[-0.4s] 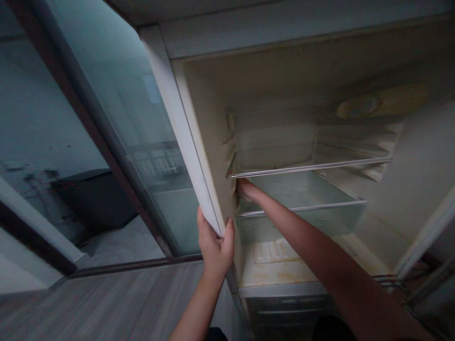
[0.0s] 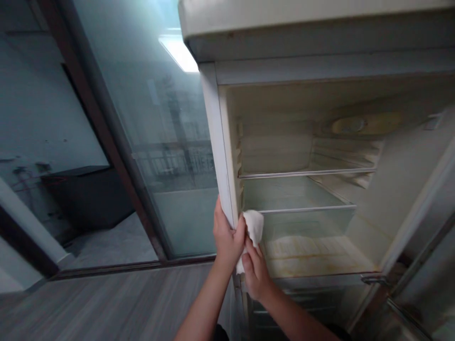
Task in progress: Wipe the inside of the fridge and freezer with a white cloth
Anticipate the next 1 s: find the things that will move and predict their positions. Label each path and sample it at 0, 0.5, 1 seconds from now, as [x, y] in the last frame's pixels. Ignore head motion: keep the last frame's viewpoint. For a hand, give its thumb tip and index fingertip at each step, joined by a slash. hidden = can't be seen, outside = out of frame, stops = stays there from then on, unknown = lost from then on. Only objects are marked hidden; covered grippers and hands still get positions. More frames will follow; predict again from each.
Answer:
white cloth: [252, 230] [254, 285] [262, 275]
right hand: [245, 256]/[236, 245] [249, 290]/[252, 257] [272, 288]/[268, 268]

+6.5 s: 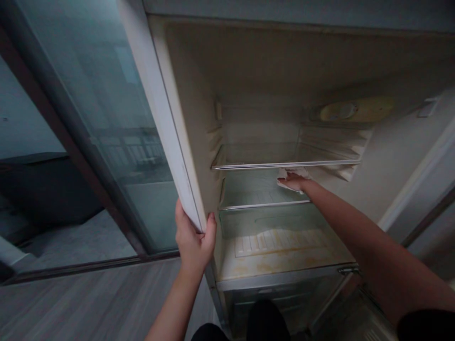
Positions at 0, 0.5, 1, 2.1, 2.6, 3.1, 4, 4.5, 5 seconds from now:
white cloth: [291, 181] [237, 201] [238, 202] [263, 199] [255, 191] [273, 188] [312, 181] [306, 176] [302, 172]
right hand: [277, 177]/[285, 176] [218, 203]/[220, 198] [220, 204]/[222, 202] [248, 204]/[249, 196] [244, 195]/[250, 183] unknown

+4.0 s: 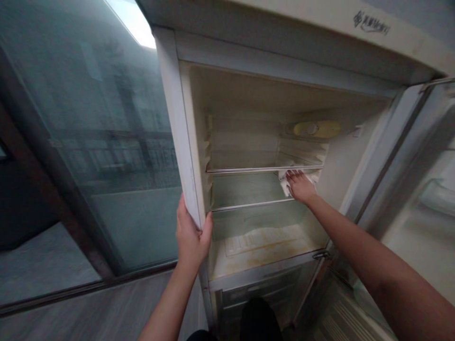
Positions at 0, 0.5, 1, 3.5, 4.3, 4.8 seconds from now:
white cloth: [290, 183] [286, 179] [282, 175] [283, 187] [223, 220] [306, 224]

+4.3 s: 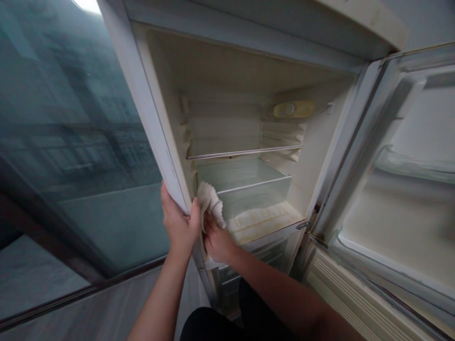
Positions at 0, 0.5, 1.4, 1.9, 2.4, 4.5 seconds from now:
white cloth: [210, 206] [288, 201] [300, 146] [198, 168] [209, 248] hidden
right hand: [204, 237]/[199, 218] [280, 212]/[283, 212] [297, 146]/[293, 146] [197, 191]/[189, 176] [199, 263]/[202, 240] unknown

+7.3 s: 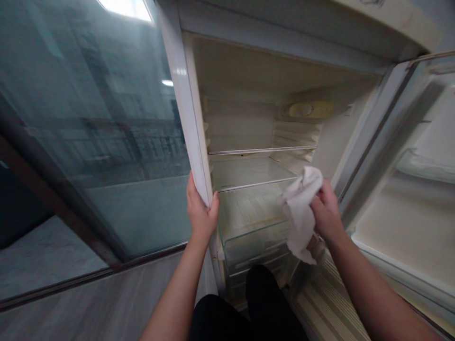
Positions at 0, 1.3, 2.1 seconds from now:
white cloth: [301, 210] [237, 244] [292, 219]
right hand: [298, 196]/[297, 186] [219, 241]/[221, 237] [291, 224]/[295, 228]

